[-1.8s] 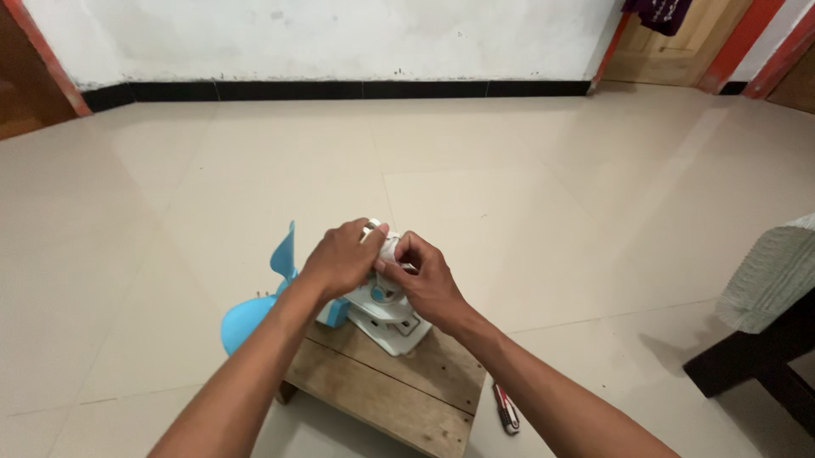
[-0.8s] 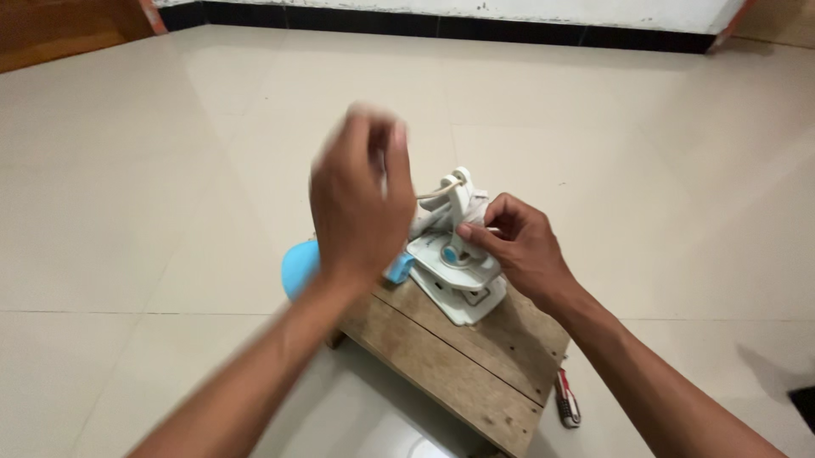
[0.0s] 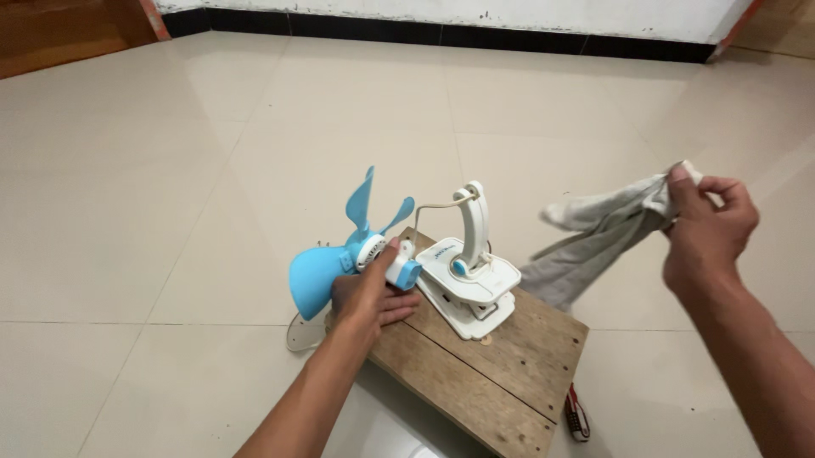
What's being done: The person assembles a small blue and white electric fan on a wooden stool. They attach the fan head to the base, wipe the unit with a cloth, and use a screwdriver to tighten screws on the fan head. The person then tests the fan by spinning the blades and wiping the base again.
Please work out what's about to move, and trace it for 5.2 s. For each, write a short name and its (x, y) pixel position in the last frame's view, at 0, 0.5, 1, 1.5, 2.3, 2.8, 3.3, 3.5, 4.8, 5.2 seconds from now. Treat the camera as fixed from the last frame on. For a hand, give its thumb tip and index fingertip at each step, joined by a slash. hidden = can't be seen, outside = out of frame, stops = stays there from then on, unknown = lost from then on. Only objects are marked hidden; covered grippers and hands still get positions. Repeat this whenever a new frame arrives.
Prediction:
blue-bladed fan head with white motor: (369, 252) (346, 230) (307, 53) (259, 97) (415, 49) (371, 144) (346, 158) (331, 154) (362, 149) (334, 148)
white clip-on fan base with arm: (467, 274) (467, 274) (511, 123) (461, 225) (480, 237) (441, 273) (439, 289) (433, 288) (429, 280) (434, 286)
grey-white cloth: (599, 235) (573, 300) stops
left hand: (396, 242)/(397, 274) (360, 227)/(377, 236) (364, 79)/(369, 76) (356, 108)/(340, 91) (477, 95)/(455, 91) (437, 156)/(415, 167) (410, 168)/(394, 172) (397, 165)/(385, 166) (419, 161)/(410, 164) (387, 140)/(386, 159)
right hand: (676, 175)/(689, 183) (486, 256)/(496, 219) (510, 4)/(508, 13) (475, 144)/(472, 146) (514, 145)/(501, 163) (440, 193)/(442, 202) (417, 249)/(449, 228) (416, 253)/(450, 247) (431, 259)/(456, 255) (439, 260)/(451, 260)

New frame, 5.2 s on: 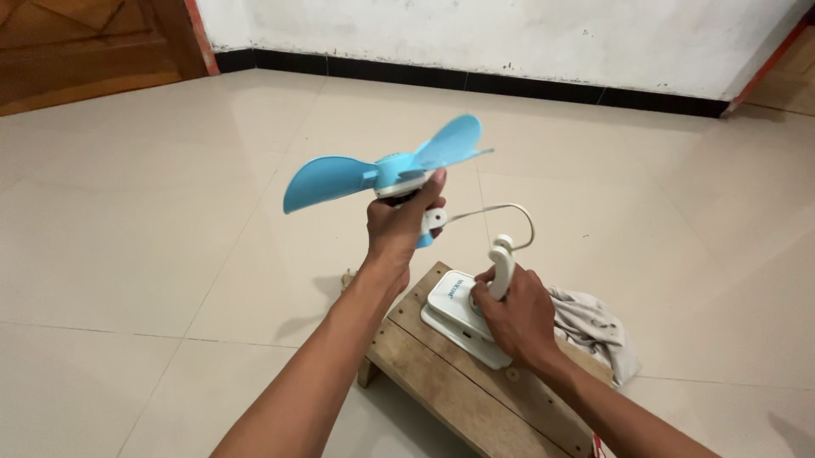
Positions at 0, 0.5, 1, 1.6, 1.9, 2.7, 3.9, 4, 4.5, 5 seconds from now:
blue-bladed fan head with white motor: (400, 181) (389, 184) (397, 190) (388, 184) (401, 133) (464, 129) (461, 138) (468, 142) (454, 118) (462, 151)
white clip-on fan base with arm: (472, 308) (483, 314) (479, 328) (503, 321) stops
grey-white cloth: (593, 331) (593, 331) (593, 331) (593, 331) (593, 331) (715, 254) (628, 328) (632, 320) (706, 364) (696, 366)
left hand: (442, 176)/(436, 191) (422, 167)/(419, 183) (434, 185)/(428, 211) (416, 154)/(422, 196) (419, 93)/(429, 157) (438, 119)/(480, 155) (452, 150)/(461, 139) (462, 153)/(456, 131) (442, 136)/(469, 137) (445, 164)/(464, 157)
right hand: (476, 285)/(486, 286) (493, 299)/(490, 295) (473, 295)/(504, 297) (534, 283)/(556, 243) (617, 264)/(627, 276) (757, 205)/(731, 213) (523, 183)/(523, 166) (527, 156)/(525, 147) (542, 195)/(543, 185) (521, 189)/(522, 186)

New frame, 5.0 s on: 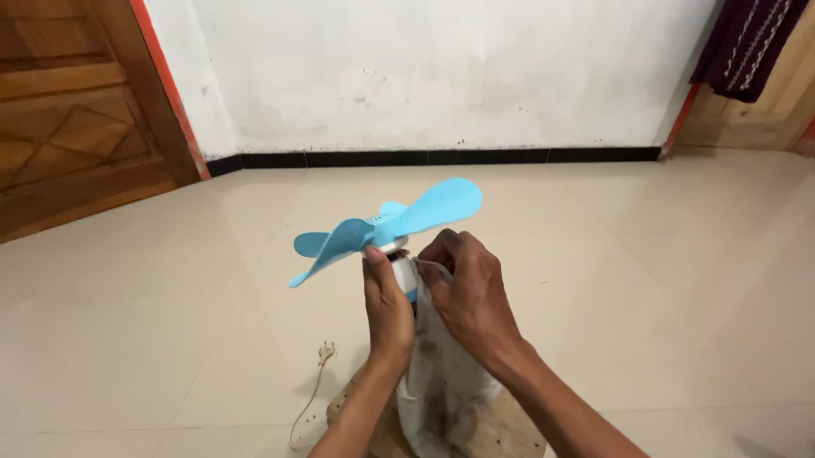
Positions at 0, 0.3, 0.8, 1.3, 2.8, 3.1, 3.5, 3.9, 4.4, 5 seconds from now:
blue-bladed fan head with white motor: (388, 238) (388, 239) (391, 239) (402, 243) (331, 210) (327, 221) (344, 229) (368, 218) (401, 163) (336, 213)
grey-white cloth: (443, 371) (445, 371) (450, 383) (477, 359) (578, 390) (588, 385) stops
left hand: (370, 251)/(396, 241) (374, 256)/(388, 238) (371, 250)/(410, 256) (383, 254)/(404, 241) (360, 218)/(362, 196) (353, 217)/(347, 187) (369, 231)/(383, 184) (382, 222)/(412, 223) (426, 269)/(430, 238) (352, 198)/(375, 198)
right hand: (426, 264)/(429, 262) (422, 262)/(425, 257) (449, 301)/(449, 298) (440, 258)/(442, 250) (583, 299)/(586, 291) (500, 253)/(489, 262) (415, 218)/(391, 262) (417, 227)/(410, 220) (433, 189)/(450, 163) (424, 265)/(436, 247)

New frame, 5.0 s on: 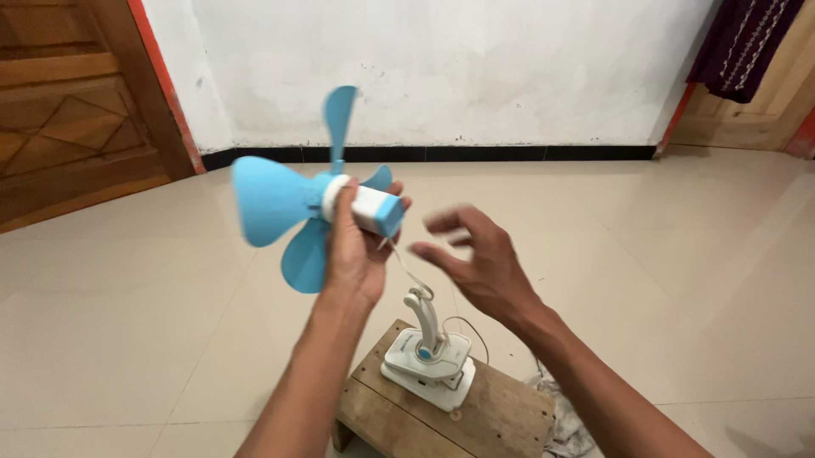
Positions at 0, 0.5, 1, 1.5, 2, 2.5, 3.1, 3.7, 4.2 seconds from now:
blue-bladed fan head with white motor: (332, 198) (297, 207) (290, 205) (333, 233) (335, 233) (364, 246) (368, 255) (369, 261) (374, 267)
white clip-on fan base with arm: (428, 356) (428, 356) (428, 356) (428, 356) (428, 356) (428, 356) (428, 356) (443, 346) (443, 353)
left hand: (349, 183)/(371, 185) (312, 187)/(335, 191) (305, 185)/(328, 190) (357, 210)/(364, 223) (356, 209)/(369, 225) (386, 225)/(397, 243) (380, 238)/(410, 245) (383, 243)/(408, 252) (382, 250)/(403, 259)
right hand: (419, 251)/(432, 234) (435, 350)/(443, 339) (463, 357)/(444, 336) (473, 360)/(456, 344) (470, 367)/(440, 339) (498, 388)/(447, 332) (446, 343)/(459, 315) (421, 338)/(437, 309) (416, 340)/(438, 330)

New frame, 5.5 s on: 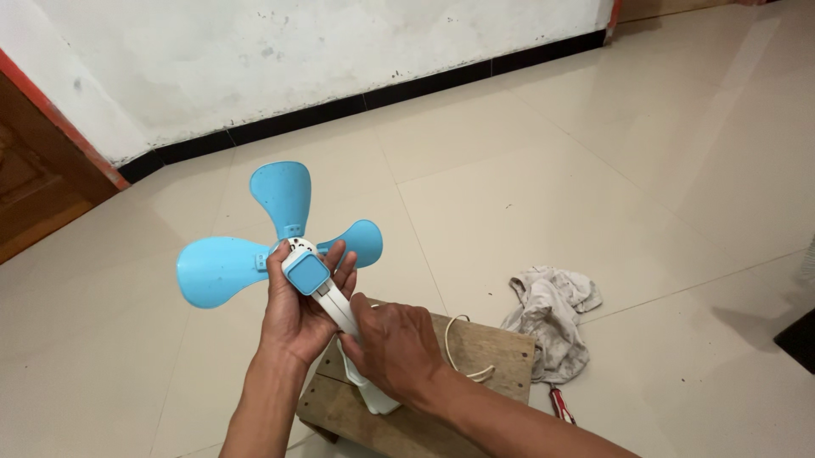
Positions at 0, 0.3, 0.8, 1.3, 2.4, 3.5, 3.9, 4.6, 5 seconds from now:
blue-bladed fan head with white motor: (294, 256) (292, 255) (274, 252) (278, 247) (275, 264) (276, 271) (276, 273) (274, 270) (283, 255)
white clip-on fan base with arm: (363, 359) (361, 359) (365, 335) (376, 327) (379, 327) (372, 339) stops
left hand: (280, 239)/(319, 257) (279, 239)/(322, 253) (255, 237)/(321, 224) (285, 234)/(306, 226) (271, 251)/(319, 235) (272, 259)/(320, 236) (273, 260)/(319, 238) (265, 258)/(328, 235) (278, 241)/(339, 230)
right hand: (344, 339)/(360, 309) (343, 339)/(358, 307) (352, 317)/(372, 294) (362, 306)/(378, 294) (410, 404)/(418, 395) (331, 270)/(336, 258) (335, 272)/(340, 260) (342, 269)/(338, 259) (338, 283)/(336, 259)

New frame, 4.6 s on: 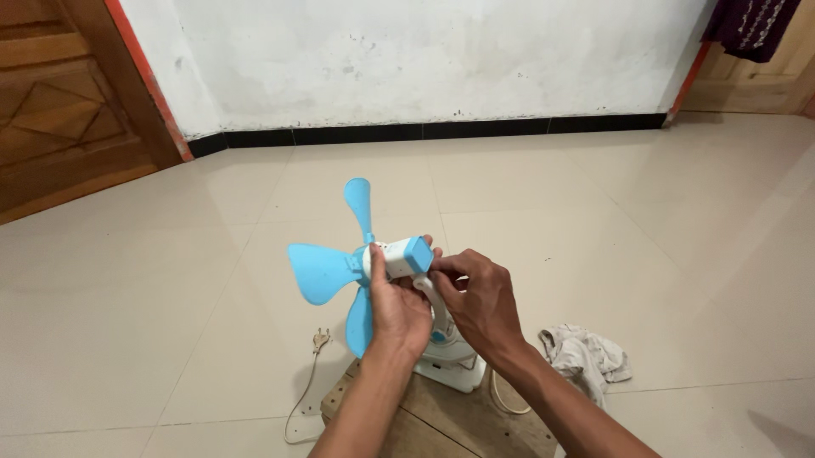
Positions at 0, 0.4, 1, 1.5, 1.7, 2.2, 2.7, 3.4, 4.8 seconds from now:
blue-bladed fan head with white motor: (369, 262) (376, 251) (396, 232) (401, 230) (398, 229) (387, 230) (372, 258) stops
white clip-on fan base with arm: (444, 342) (443, 345) (427, 332) (427, 332) (427, 330) (439, 341) (442, 354) (444, 363) (442, 354)
left hand: (367, 249)/(420, 241) (378, 237)/(428, 239) (412, 229)/(430, 227) (424, 228)/(429, 229) (425, 226)/(422, 226) (419, 226)/(409, 226) (399, 249)/(398, 255) (397, 248)/(403, 259) (401, 248)/(406, 252)
right hand: (435, 273)/(432, 264) (431, 284)/(432, 263) (438, 263)/(443, 245) (438, 261)/(445, 243) (437, 259)/(445, 242) (429, 268)/(432, 249) (420, 286)/(426, 269) (413, 281)/(427, 269) (597, 411)/(581, 363)

